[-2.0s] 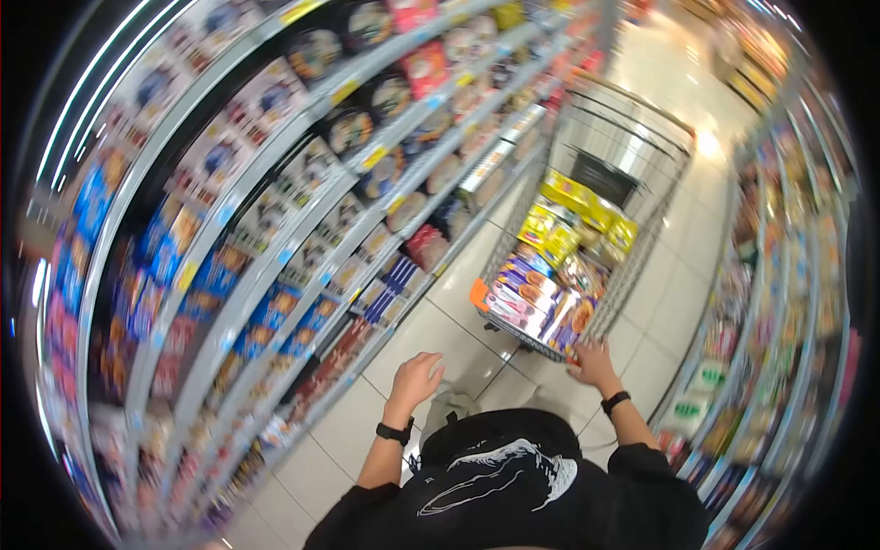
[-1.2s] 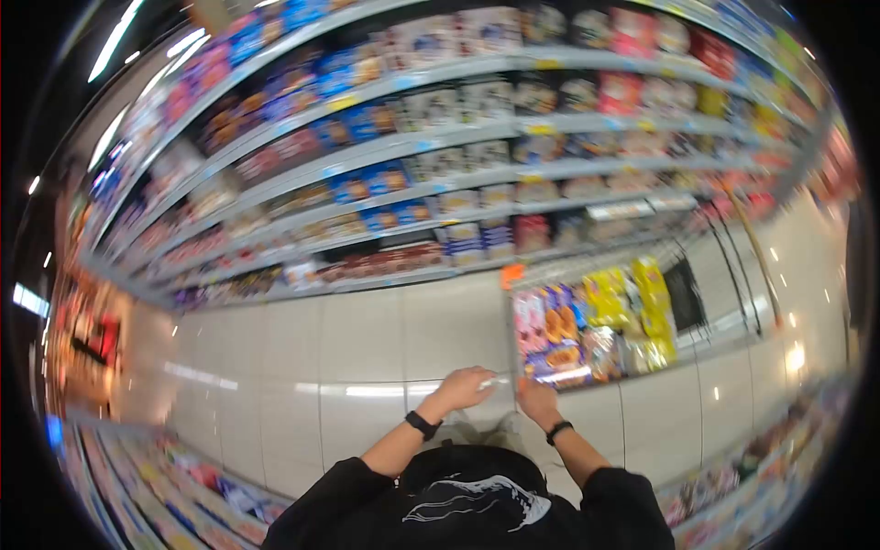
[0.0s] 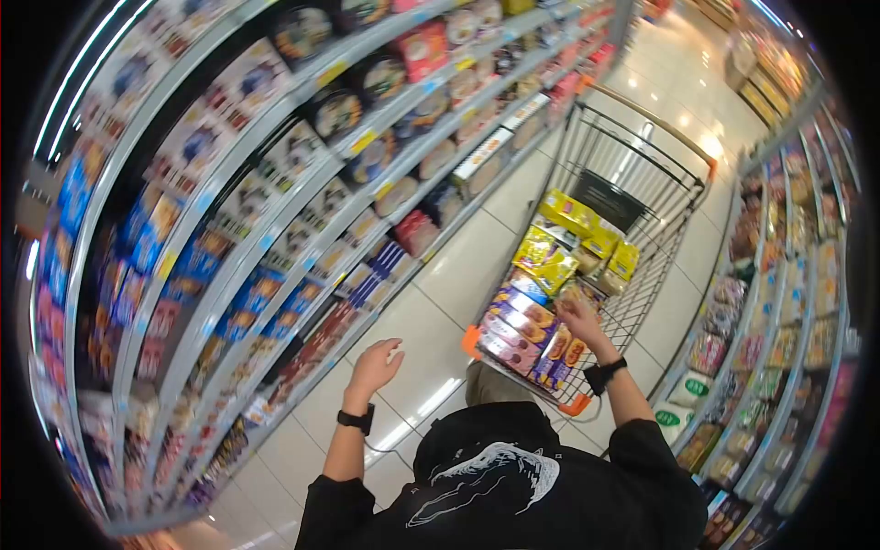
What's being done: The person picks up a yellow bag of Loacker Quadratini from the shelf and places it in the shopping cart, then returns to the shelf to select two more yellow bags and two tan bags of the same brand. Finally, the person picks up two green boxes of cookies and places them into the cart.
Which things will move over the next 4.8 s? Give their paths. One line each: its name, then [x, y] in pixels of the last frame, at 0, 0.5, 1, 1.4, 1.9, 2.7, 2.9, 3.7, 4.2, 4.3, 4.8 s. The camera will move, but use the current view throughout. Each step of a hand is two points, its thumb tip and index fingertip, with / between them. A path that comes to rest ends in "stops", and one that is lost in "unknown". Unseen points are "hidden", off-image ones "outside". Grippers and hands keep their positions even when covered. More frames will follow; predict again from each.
wire shopping cart: [591, 254] [595, 230] [594, 220] [605, 216] [626, 204] [642, 215] [640, 221] [669, 177] [670, 152] [672, 154] [678, 134]
left hand: [402, 354]/[400, 342] [506, 275]/[489, 260] [520, 268]/[511, 257] [538, 269]/[532, 255] [567, 204]/[559, 203] [572, 177]/[572, 179] [560, 184]/[561, 186] [635, 154]/[632, 154] [642, 134]/[639, 136] [644, 130]/[642, 133] [650, 116]/[649, 117]
right hand: [559, 311]/[560, 301] [597, 326]/[614, 311] [603, 328]/[623, 321] [560, 278]/[566, 275] [588, 227]/[591, 233] [589, 215]/[596, 213] [594, 219]/[601, 211] [622, 158]/[629, 159] [623, 165]/[631, 166] [611, 189]/[613, 195] [683, 104]/[682, 105]

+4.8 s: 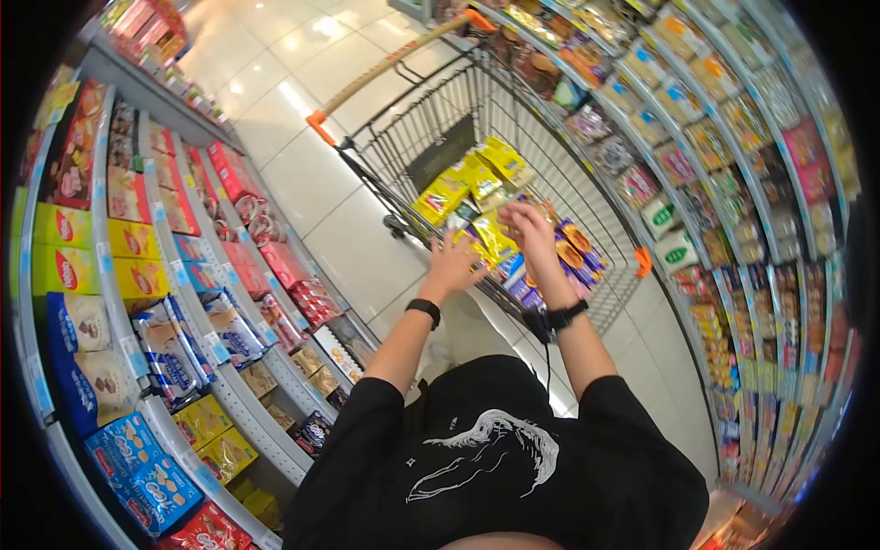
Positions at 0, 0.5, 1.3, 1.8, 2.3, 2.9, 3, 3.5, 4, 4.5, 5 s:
wire shopping cart: [481, 186] [457, 149] [435, 132] stops
yellow Loacker Quadratini bag: [447, 191] [431, 181] [408, 146] [333, 206] [345, 282] [318, 393] [315, 427] [280, 499] [240, 451] [228, 445] [222, 444]
yellow Loacker Quadratini bag: [495, 236] [495, 236] [495, 236] [470, 191] [456, 189] [337, 201] [316, 261] [247, 438] [217, 397] [202, 395] [200, 409]
left hand: [487, 273]/[475, 262] [458, 254]/[455, 241] [404, 155]/[402, 160] [321, 210]/[327, 211] [332, 279]/[343, 291] [322, 419]/[316, 417] [318, 453]/[312, 451] [282, 518]/[276, 519] [228, 476]/[224, 481] [255, 439]/[256, 476] [255, 438]/[255, 468]
right hand: [516, 214]/[507, 209] [432, 179]/[429, 189] [431, 165]/[423, 169] [456, 210]/[462, 216] [454, 178]/[458, 175] [355, 192]/[348, 182] [312, 255]/[294, 239] [221, 454]/[219, 459] [201, 425]/[198, 430] [222, 406]/[187, 426] [231, 419]/[201, 442]

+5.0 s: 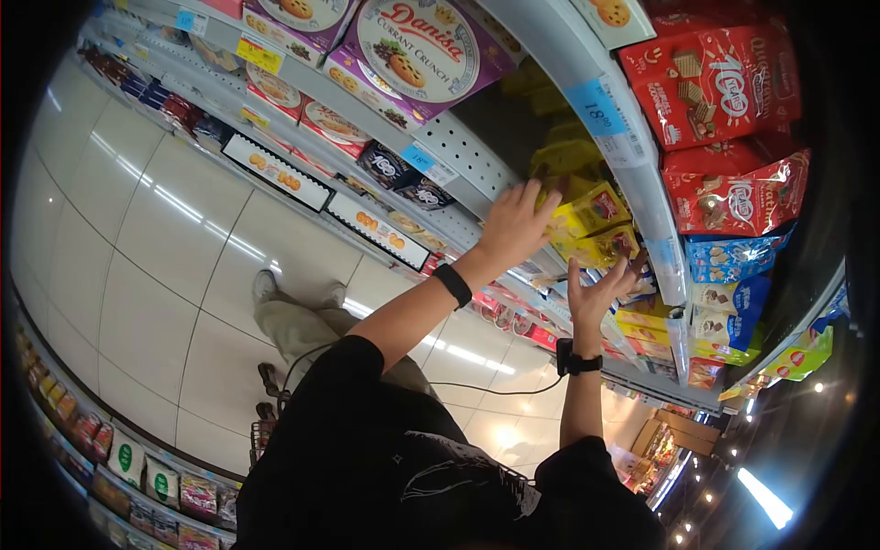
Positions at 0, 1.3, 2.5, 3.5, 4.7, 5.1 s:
left hand: [546, 234]/[553, 191] [498, 170]/[524, 131] [482, 159]/[502, 119] [484, 164]/[503, 123] stops
right hand: [575, 262]/[629, 251] [527, 150]/[562, 141] unknown

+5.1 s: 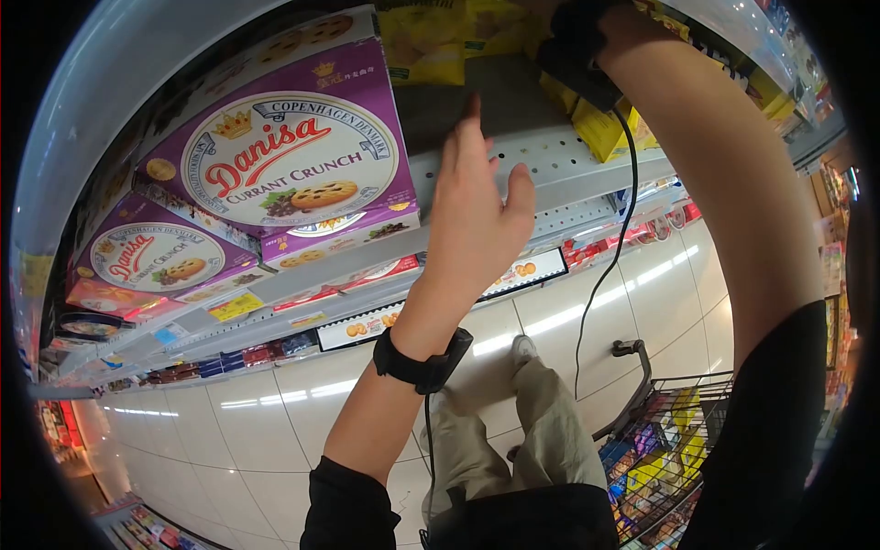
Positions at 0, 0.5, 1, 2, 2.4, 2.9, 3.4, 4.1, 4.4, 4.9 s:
yellow Loacker Quadratini bag: hidden hidden hidden hidden hidden [713, 513] [630, 459] [675, 472] [702, 473] [726, 447]
left hand: [517, 171]/[470, 103] [508, 163]/[471, 100] [512, 167]/[470, 98] [526, 181]/[498, 110] [599, 313]/[617, 271] [787, 431]/[788, 423] [718, 490]/[717, 487] [711, 483]/[717, 479] [716, 480]/[723, 479] [761, 447]/[754, 447]

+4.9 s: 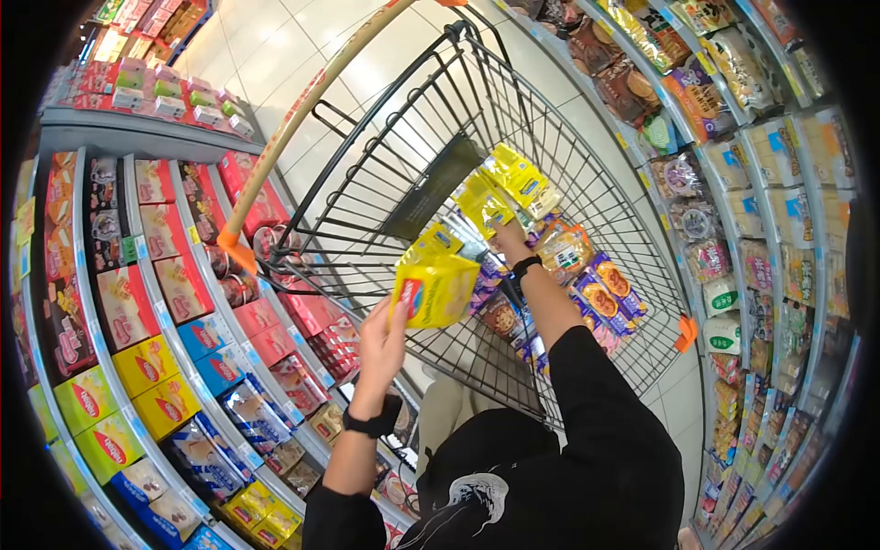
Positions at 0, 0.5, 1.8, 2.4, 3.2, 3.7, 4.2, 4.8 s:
yellow Loacker Quadratini bag: [436, 290] [372, 380] outside outside outside stops
yellow Loacker Quadratini bag: [485, 203] [485, 245] outside outside [299, 543] [297, 539] hidden hidden
left hand: [403, 303]/[409, 303] [346, 412]/[345, 397] outside outside [327, 539]/[316, 549] [316, 536]/[309, 547] [321, 542]/outside [313, 536]/[305, 547]
right hand: [489, 221]/[493, 216] [522, 252]/[509, 248] outside outside [283, 549]/[286, 548] [274, 549]/[275, 549] outside outside

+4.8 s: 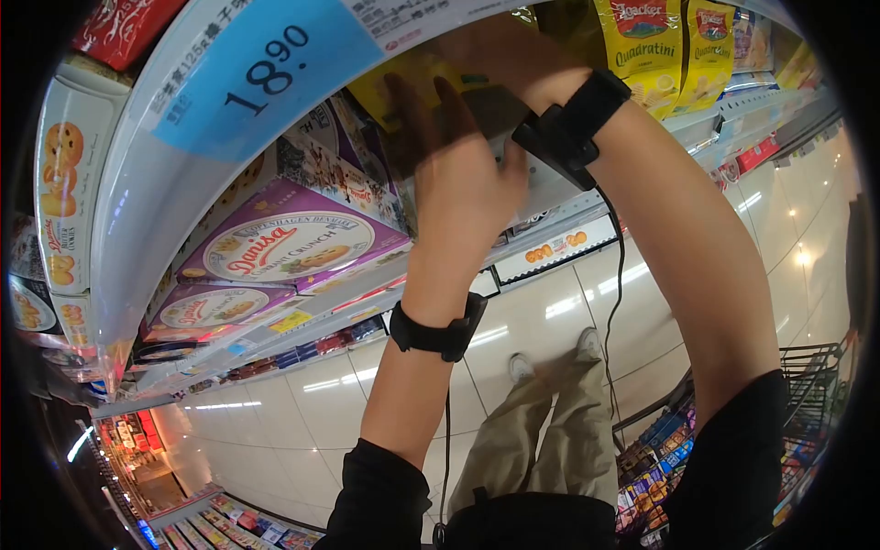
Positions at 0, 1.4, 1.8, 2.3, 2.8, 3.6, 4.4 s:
yellow Loacker Quadratini bag: [406, 89] [416, 67] [485, 54] stops
yellow Loacker Quadratini bag: hidden hidden hidden [794, 418] [720, 372] [765, 429] [754, 434]
left hand: [517, 138]/[442, 81] [503, 137]/[462, 75] [525, 144]/[465, 86] [802, 395]/[809, 369] [788, 452]/[793, 445] [776, 451]/[790, 440] [790, 443]/[784, 442]
right hand: [407, 18]/outside [473, 85]/[489, 46] [706, 362]/[703, 334] [785, 484]/[786, 476] [737, 394]/[731, 390] [790, 453]/[784, 452] [734, 451]/[730, 450]

